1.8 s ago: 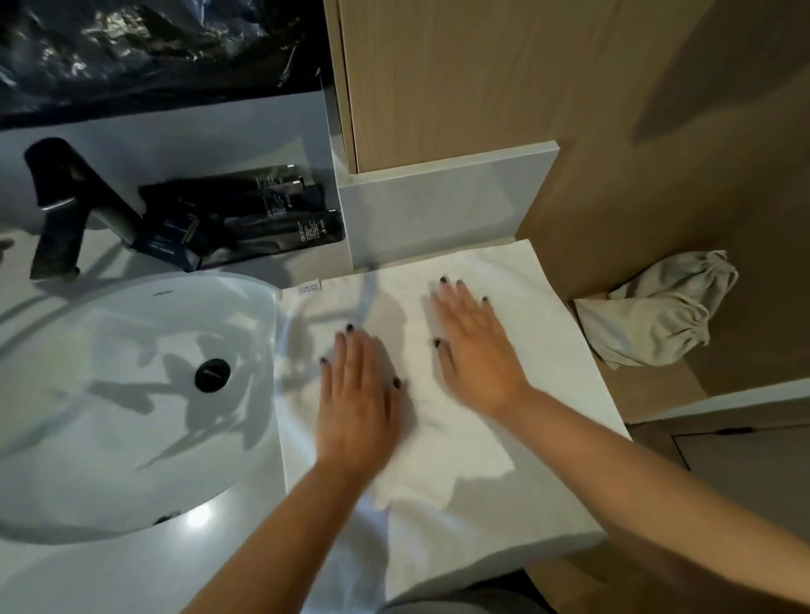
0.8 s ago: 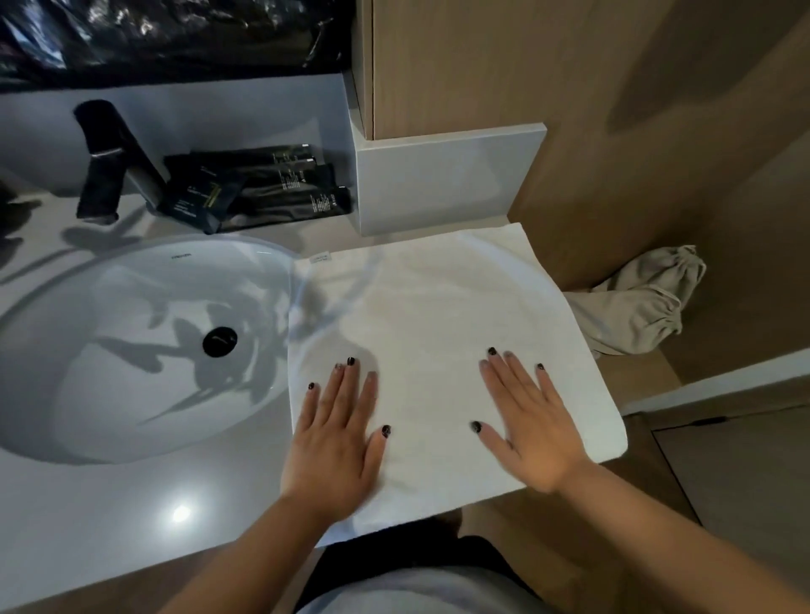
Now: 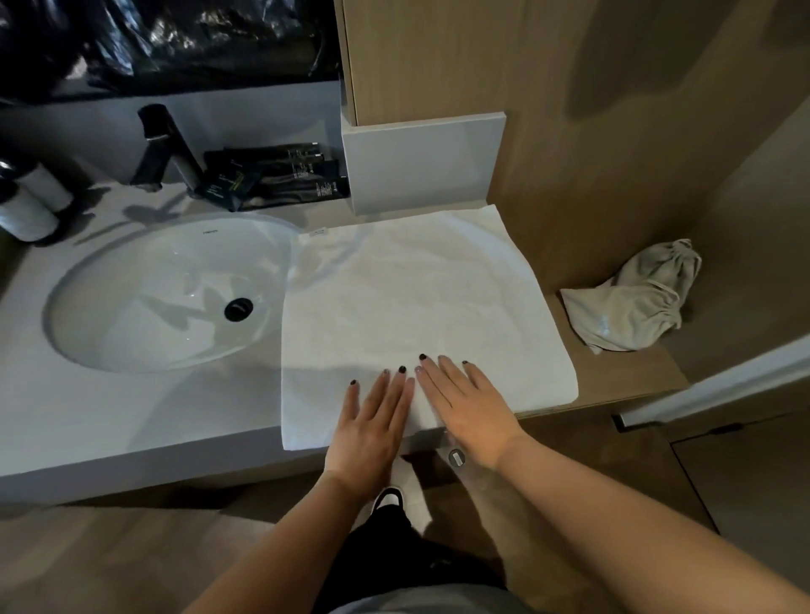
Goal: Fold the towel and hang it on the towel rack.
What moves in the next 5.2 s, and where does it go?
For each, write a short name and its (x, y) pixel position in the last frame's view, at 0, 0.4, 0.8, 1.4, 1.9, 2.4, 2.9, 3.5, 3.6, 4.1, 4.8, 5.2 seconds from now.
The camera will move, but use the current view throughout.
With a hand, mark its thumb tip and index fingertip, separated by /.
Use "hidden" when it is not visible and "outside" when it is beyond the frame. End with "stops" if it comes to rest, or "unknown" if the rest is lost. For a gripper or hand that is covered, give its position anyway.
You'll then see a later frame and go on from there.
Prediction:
white towel: (418, 319) (418, 319) (418, 319) (436, 327) (437, 324) (422, 315) (414, 313) (420, 303) stops
left hand: (396, 444)/(402, 378) (397, 435)/(401, 384) (369, 424)/(390, 375) (303, 431)/(324, 429) (282, 319)/(301, 321) (289, 276)/(290, 294) (302, 264)/(297, 277) (381, 279)/(371, 258) (389, 288)/(379, 257) (359, 285)/(332, 247) (377, 324)/(358, 291) (377, 333)/(351, 282)
right hand: (451, 422)/(421, 361) (456, 418)/(423, 366) (483, 414)/(451, 369) (607, 395)/(580, 384) (601, 291)/(600, 286) (520, 243)/(520, 243) (518, 247)/(521, 241) (417, 292)/(403, 262) (408, 287)/(401, 259) (465, 268)/(489, 232) (460, 309)/(478, 272) (477, 314)/(481, 276)

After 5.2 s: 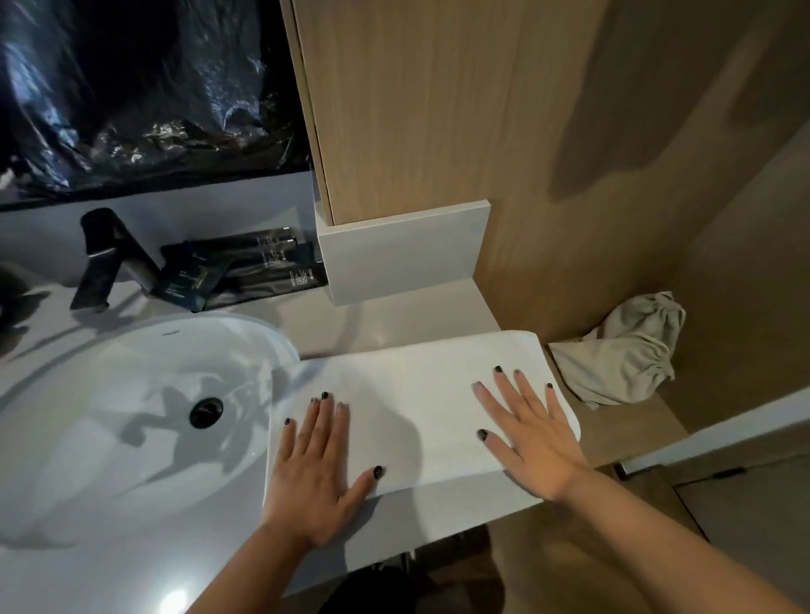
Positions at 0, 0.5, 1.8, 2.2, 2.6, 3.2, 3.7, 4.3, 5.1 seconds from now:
white towel: (420, 414) (433, 492) (420, 440) (414, 440) (414, 440) (414, 440) (430, 445) (598, 492) hidden
left hand: (373, 466)/(338, 400) (384, 582)/(350, 530) (299, 415)/(280, 424) (388, 437)/(379, 405) (370, 450)/(355, 413) (334, 460)/(328, 415) (345, 467)/(330, 447) (547, 404)/(485, 304) unknown
right hand: (485, 428)/(483, 380) (539, 538)/(501, 473) (546, 405)/(560, 406) (434, 474)/(417, 414) (441, 439)/(463, 382) (489, 407)/(522, 359) (534, 399)/(558, 379) (677, 324)/(737, 248) unknown

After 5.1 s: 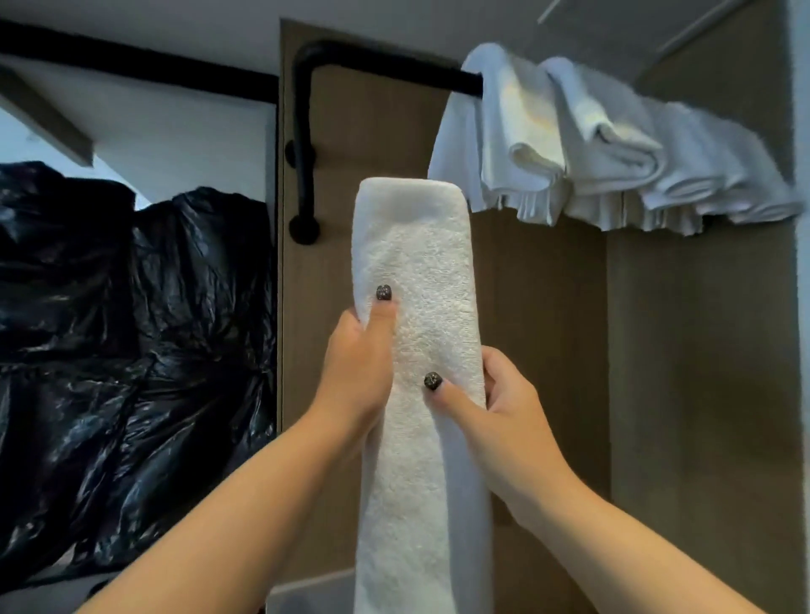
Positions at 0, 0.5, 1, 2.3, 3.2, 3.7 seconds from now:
white towel: (420, 424) (422, 94) (411, 52) (405, 138) (388, 144) (398, 139)
left hand: (387, 284)/(395, 304) (433, 217)/(412, 188) (423, 149)/(398, 116) (414, 132)/(400, 110) (415, 138)/(407, 124) (417, 133)/(387, 111)
right hand: (426, 380)/(433, 353) (439, 33)/(448, 37) outside (379, 10)/(393, 49) (450, 37)/(453, 55) (469, 23)/(479, 43)

